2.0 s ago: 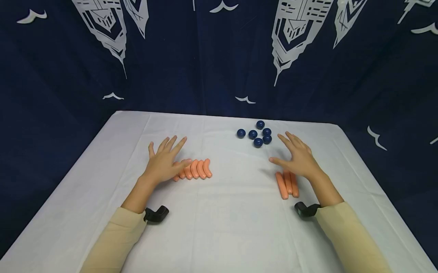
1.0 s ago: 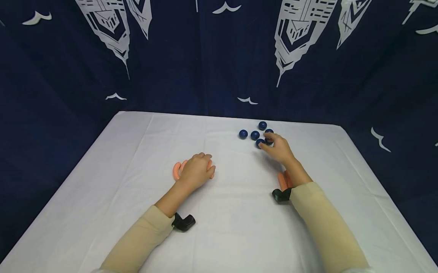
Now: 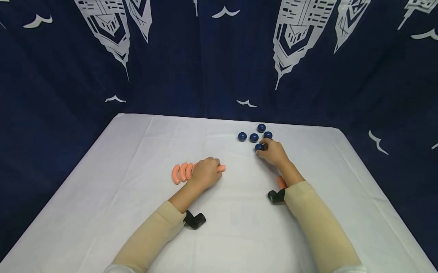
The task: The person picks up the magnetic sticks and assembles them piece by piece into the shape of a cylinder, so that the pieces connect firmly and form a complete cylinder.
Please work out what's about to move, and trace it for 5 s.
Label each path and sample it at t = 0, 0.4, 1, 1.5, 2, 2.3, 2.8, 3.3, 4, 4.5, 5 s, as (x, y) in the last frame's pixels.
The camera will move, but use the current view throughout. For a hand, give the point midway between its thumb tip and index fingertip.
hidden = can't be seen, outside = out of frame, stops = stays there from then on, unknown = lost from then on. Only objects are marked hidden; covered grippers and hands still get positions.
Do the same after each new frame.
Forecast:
curved peach magnetic stick: (218, 168) (223, 165) (224, 162) (228, 160) stops
dark blue magnetic ball: (259, 148) (258, 151) (254, 158) (247, 161) (245, 162) (244, 163) stops
left hand: (223, 172) (229, 165) (232, 161) (237, 160) (239, 161) (239, 162) (239, 160) (240, 160) (231, 159) (211, 164) (208, 169)
right hand: (264, 147) (262, 151) (258, 158) (251, 161) (248, 163) (248, 163) stops

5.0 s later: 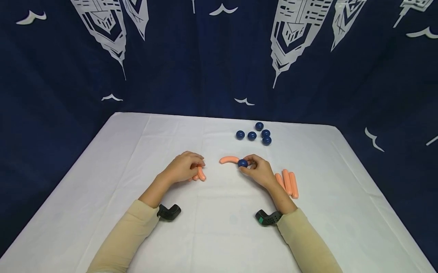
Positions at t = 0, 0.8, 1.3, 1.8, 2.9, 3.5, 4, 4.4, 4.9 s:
curved peach magnetic stick: (200, 172) (210, 172) (216, 173) (224, 174) (233, 176) stops
left hand: (206, 168) (210, 172) (220, 175) (228, 177) (240, 178) stops

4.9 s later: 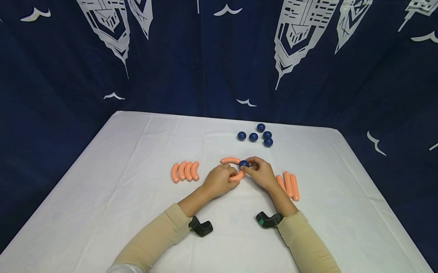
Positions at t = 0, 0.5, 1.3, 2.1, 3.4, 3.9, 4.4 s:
curved peach magnetic stick: (231, 160) (231, 160) (229, 167) (231, 179) (237, 185) stops
curved peach magnetic stick: (236, 178) (238, 177) (244, 182) (251, 177) (244, 167) (240, 165) (240, 165)
dark blue magnetic ball: (244, 165) (244, 165) (241, 165) (239, 166) (231, 169) (226, 170) (227, 170)
left hand: (242, 179) (244, 176) (236, 167) (237, 168) (239, 167) (235, 169) (236, 170)

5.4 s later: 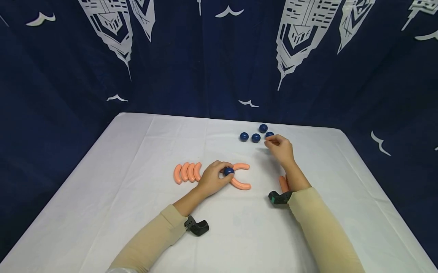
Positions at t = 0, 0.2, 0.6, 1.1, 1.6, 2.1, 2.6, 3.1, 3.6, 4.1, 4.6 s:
dark blue magnetic ball: (271, 143) (271, 143) (270, 143) (270, 143) (271, 144) (265, 151) (259, 161) (255, 166) (254, 168) (253, 167) (252, 165)
right hand: (271, 141) (277, 138) (279, 142) (276, 143) (277, 145) (270, 151) (264, 161) (259, 167) (258, 169) (257, 167) (256, 165)

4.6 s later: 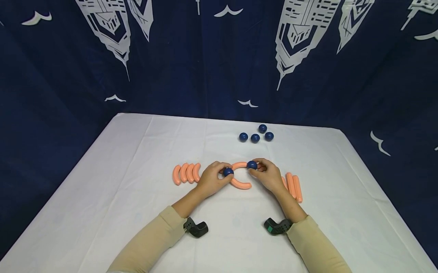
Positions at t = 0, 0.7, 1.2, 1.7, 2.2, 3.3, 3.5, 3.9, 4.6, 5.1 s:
right hand: (256, 166) (256, 166) (265, 151) (272, 137) (275, 132) (275, 136) (274, 136) (277, 137) (278, 136) (275, 141)

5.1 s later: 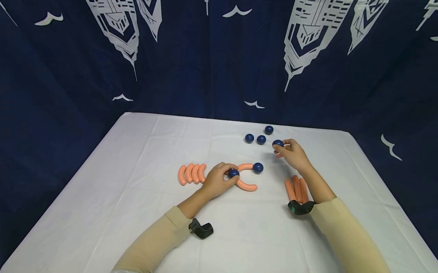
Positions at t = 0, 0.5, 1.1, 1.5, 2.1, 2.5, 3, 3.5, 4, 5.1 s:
curved peach magnetic stick: (245, 166) (245, 166) (245, 166) (245, 166) (245, 166) (245, 166) (245, 166) (245, 166) (247, 168) (255, 176)
dark blue magnetic ball: (258, 168) (258, 168) (258, 168) (258, 168) (258, 168) (258, 168) (258, 168) (258, 168) (260, 171) (266, 189)
dark blue magnetic ball: (278, 145) (274, 157) (267, 177) (264, 181) (261, 184) (261, 185) (260, 187) (260, 188) (260, 191) (249, 200)
right hand: (282, 143) (278, 155) (270, 176) (267, 181) (265, 184) (265, 186) (263, 188) (264, 188) (271, 165) (255, 174)

